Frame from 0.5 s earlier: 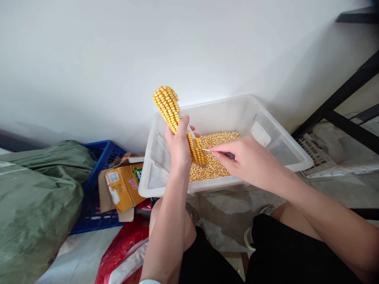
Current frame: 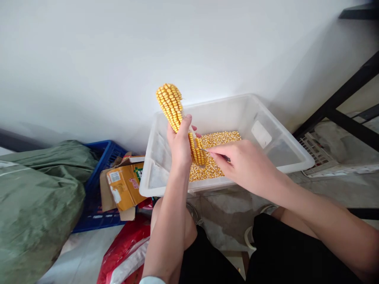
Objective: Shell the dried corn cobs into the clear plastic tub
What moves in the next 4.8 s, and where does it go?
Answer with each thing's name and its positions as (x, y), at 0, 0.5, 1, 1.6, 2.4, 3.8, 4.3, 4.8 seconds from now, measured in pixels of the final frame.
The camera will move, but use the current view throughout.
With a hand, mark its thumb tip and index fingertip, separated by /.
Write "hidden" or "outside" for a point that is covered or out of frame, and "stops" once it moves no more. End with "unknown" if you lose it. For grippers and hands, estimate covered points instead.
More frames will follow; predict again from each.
dried yellow corn cob: (181, 125) (180, 135) (181, 133) (188, 134) (189, 130) (193, 129) (184, 132) (196, 131)
small red-handled screwdriver: (218, 155) (212, 153) (213, 153) (217, 137) (228, 144) (222, 151) (220, 136) (216, 139)
left hand: (191, 115)/(187, 120) (181, 118)/(179, 124) (185, 118)/(182, 122) (192, 118)/(188, 124) (194, 115)/(193, 118) (197, 113)/(199, 119) (188, 115)/(184, 120) (205, 115)/(200, 121)
right hand: (215, 155)/(214, 165) (212, 154)/(204, 156) (212, 153)/(207, 159) (206, 141)/(212, 146) (224, 148)/(214, 144) (218, 153)/(218, 166) (217, 138)/(213, 143) (206, 144)/(214, 149)

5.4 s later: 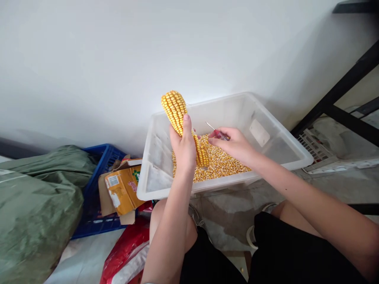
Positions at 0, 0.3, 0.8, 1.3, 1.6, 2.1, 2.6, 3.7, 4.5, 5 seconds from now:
small red-handled screwdriver: (218, 133) (212, 141) (211, 142) (227, 136) (230, 150) (230, 153) (228, 155) (219, 159) (212, 152) (214, 152)
left hand: (190, 115)/(187, 120) (190, 116)/(192, 121) (184, 116)/(189, 121) (176, 117)/(187, 121) (195, 121)/(189, 119) (196, 120)/(190, 118) (200, 118)/(190, 117) (187, 117)/(181, 122) (183, 116)/(180, 122) (190, 117)/(185, 122)
right hand: (209, 142)/(210, 141) (207, 148)/(208, 151) (202, 153)/(205, 151) (219, 141)/(215, 142) (227, 156)/(218, 156) (228, 158)/(227, 164) (224, 160)/(225, 169) (215, 159)/(208, 162) (210, 155)/(202, 154) (212, 153)/(206, 156)

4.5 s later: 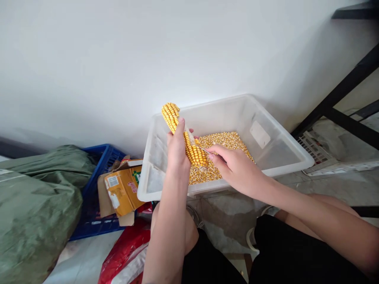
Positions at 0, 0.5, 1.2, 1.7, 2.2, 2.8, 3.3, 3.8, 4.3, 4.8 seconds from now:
dried yellow corn cob: (184, 136) (187, 136) (179, 139) (196, 137) (197, 136) (198, 136) (188, 133) (187, 130) (184, 124) (186, 123)
small red-handled screwdriver: (213, 154) (215, 154) (211, 151) (214, 140) (219, 135) (217, 140) (236, 135) (225, 149) (221, 157) (210, 158)
left hand: (185, 117)/(181, 123) (192, 118)/(186, 123) (176, 121)/(172, 130) (200, 119)/(193, 124) unknown
right hand: (211, 157)/(203, 156) (213, 155)/(206, 158) (207, 150)/(203, 152) (204, 149)/(206, 146) (212, 136)/(214, 145) (210, 144)/(212, 147) (226, 139)/(224, 141) (221, 152)/(220, 159) (219, 157)/(234, 170) (218, 160)/(221, 170)

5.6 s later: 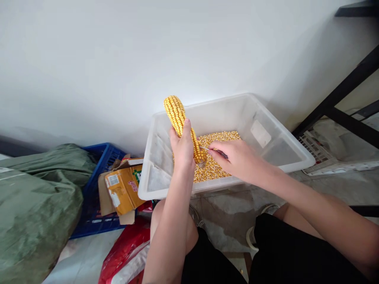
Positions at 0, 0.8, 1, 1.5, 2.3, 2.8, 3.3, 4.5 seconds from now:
dried yellow corn cob: (185, 130) (199, 129) (197, 130) (193, 130) (179, 132) (186, 132) (189, 135) (183, 127)
small red-handled screwdriver: (214, 151) (214, 141) (214, 142) (226, 149) (205, 148) (215, 149) (221, 134) (229, 131)
left hand: (188, 117)/(186, 124) (193, 118)/(203, 125) (188, 119)/(201, 126) (186, 119)/(195, 124) (178, 120)/(181, 128) (187, 118)/(186, 127) (190, 122)/(191, 129) (191, 121)/(187, 124)
right hand: (214, 151)/(213, 157) (207, 149)/(207, 148) (207, 147)/(206, 147) (223, 151)/(228, 161) (210, 154)/(211, 159) (214, 149)/(226, 161) (211, 139)/(214, 147) (228, 118)/(223, 135)

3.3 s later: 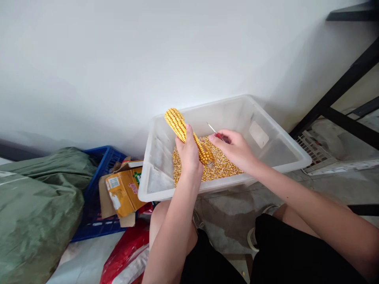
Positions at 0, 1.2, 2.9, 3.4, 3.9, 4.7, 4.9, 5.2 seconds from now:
dried yellow corn cob: (189, 136) (183, 129) (213, 127) (210, 127) (198, 127) (197, 129) (192, 129) (194, 128)
small red-handled screwdriver: (220, 135) (227, 132) hidden hidden (225, 167) stops
left hand: (190, 123)/(191, 131) (190, 122)/(187, 126) (225, 122)/(215, 119) (226, 122)/(219, 130) (200, 115)/(199, 122) (210, 116)/(204, 127) (196, 115)/(196, 124) (203, 117)/(197, 121)
right hand: (210, 140)/(213, 148) (226, 119)/(222, 136) unknown

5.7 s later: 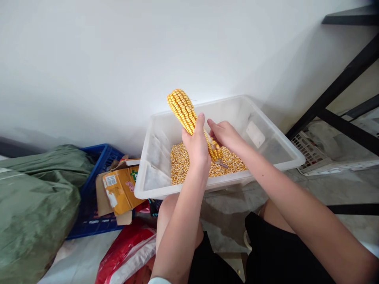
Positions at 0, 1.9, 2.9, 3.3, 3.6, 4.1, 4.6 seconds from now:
dried yellow corn cob: (194, 126) (211, 122) (202, 131) (208, 123) (204, 126) stops
left hand: (203, 113)/(198, 120) (227, 113)/(214, 116) (215, 120)/(210, 125) (225, 112)/(217, 118) (219, 114)/(215, 124) (221, 114)/(213, 123) (219, 116)/(211, 122)

